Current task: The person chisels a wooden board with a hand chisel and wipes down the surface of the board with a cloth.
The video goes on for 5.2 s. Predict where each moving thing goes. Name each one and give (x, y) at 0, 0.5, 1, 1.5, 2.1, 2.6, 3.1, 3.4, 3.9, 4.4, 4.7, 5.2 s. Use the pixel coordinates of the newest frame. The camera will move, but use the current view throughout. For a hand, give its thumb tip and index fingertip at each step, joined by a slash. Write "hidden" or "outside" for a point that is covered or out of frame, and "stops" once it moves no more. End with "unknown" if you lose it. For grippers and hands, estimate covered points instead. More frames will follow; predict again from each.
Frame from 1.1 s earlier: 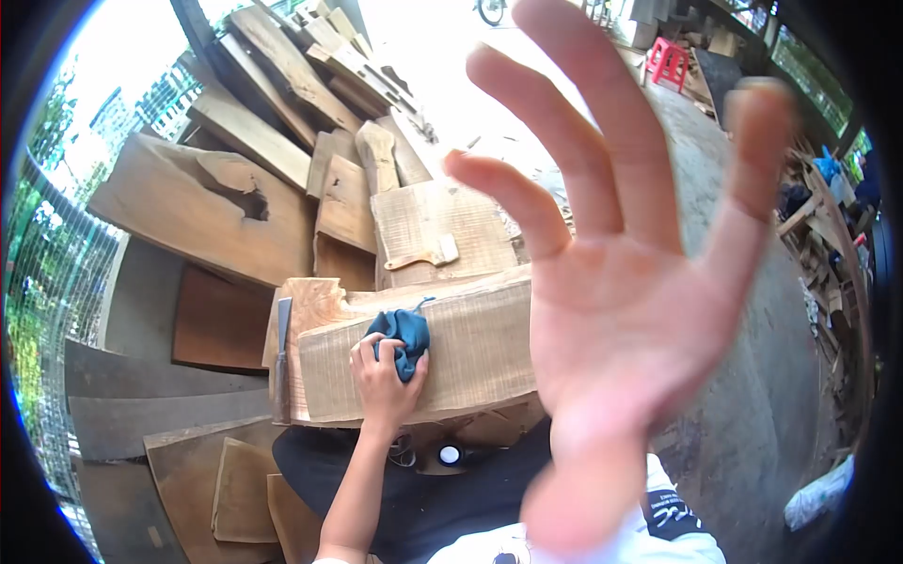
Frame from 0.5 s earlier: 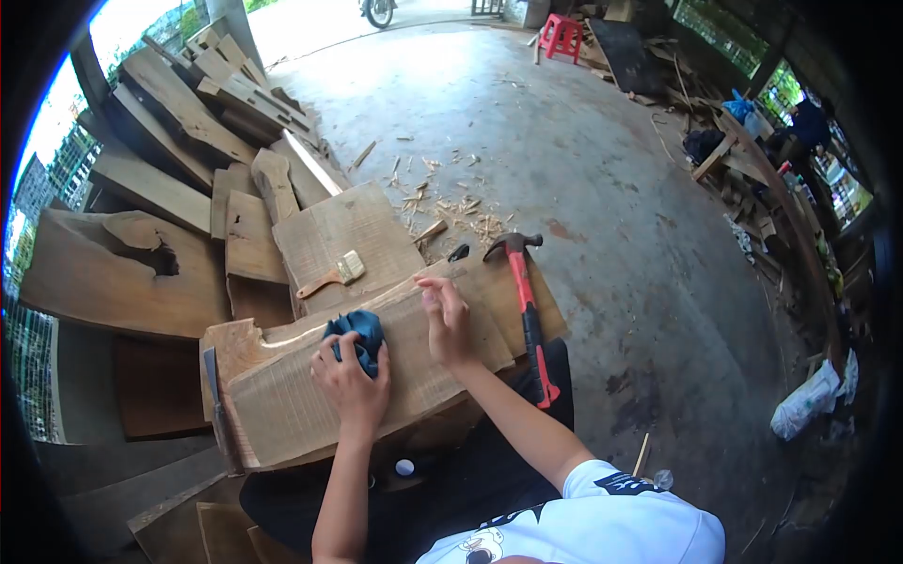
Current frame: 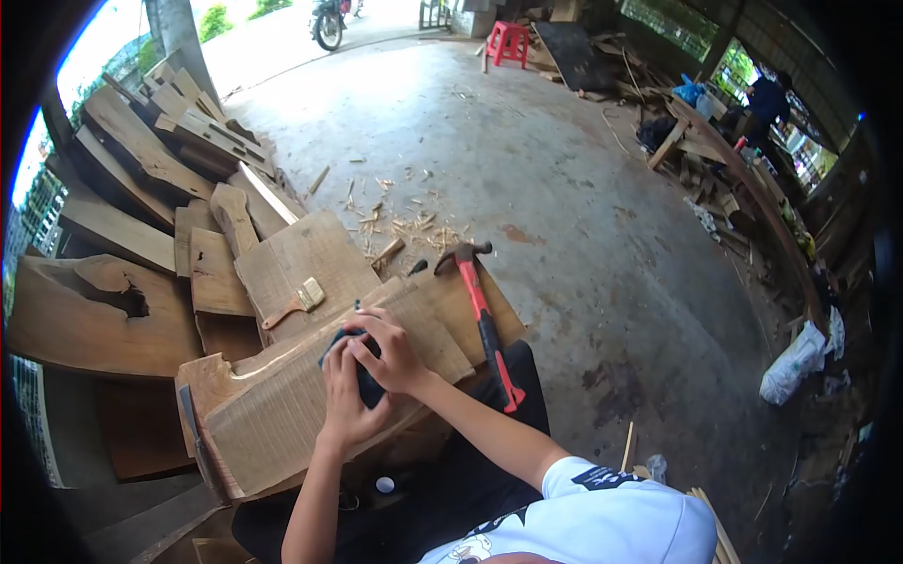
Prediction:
blue cloth: (358, 361) (366, 342) (373, 332) (349, 390) (380, 336) (340, 375) (339, 390) (342, 394) (337, 390) (243, 415) (263, 415) (225, 403)
left hand: (379, 386)/(354, 339) (303, 356)/(298, 348) (304, 356)/(297, 348) (306, 356)/(297, 348) (306, 357)/(298, 349) (305, 356)/(297, 348) (299, 356)/(294, 351) (324, 392)/(300, 359) (374, 409)/(342, 380) (275, 419)/(256, 407) (281, 422)/(266, 414) (268, 415)/(256, 407)
right hand: (353, 341)/(351, 322) (359, 362)/(364, 333) (360, 354)/(365, 326) (354, 403)/(348, 377) (369, 360)/(374, 333) (344, 399)/(345, 363) (342, 415)/(337, 378) (348, 408)/(341, 376) (340, 387)/(325, 373) (342, 382)/(332, 355) stops

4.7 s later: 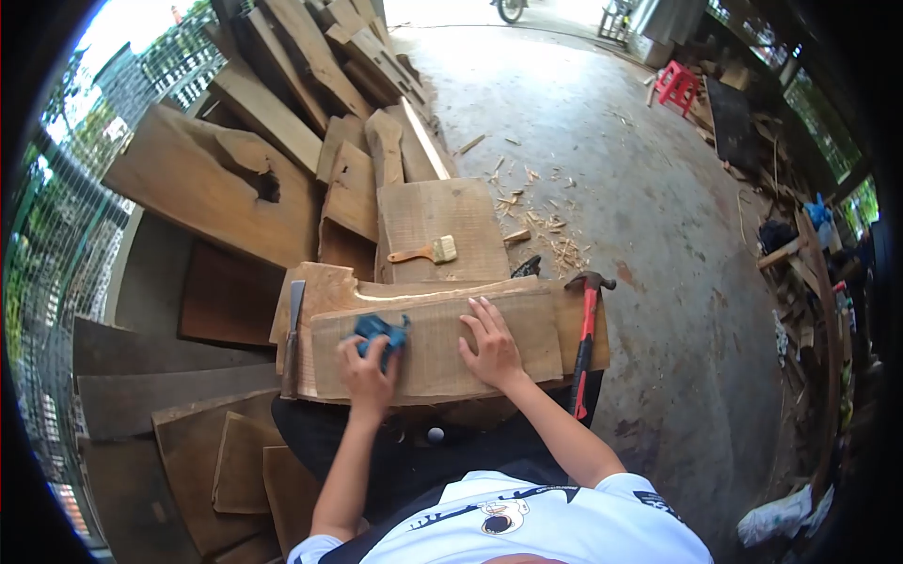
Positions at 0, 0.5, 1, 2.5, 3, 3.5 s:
blue cloth: (378, 340) (345, 316) (380, 353) (370, 292) (381, 296) (479, 295)
left hand: (391, 351)/(381, 340) (382, 341)/(373, 330) (392, 369)/(382, 355) (390, 298)/(378, 294) (397, 299)/(388, 299) (469, 284)/(472, 257)

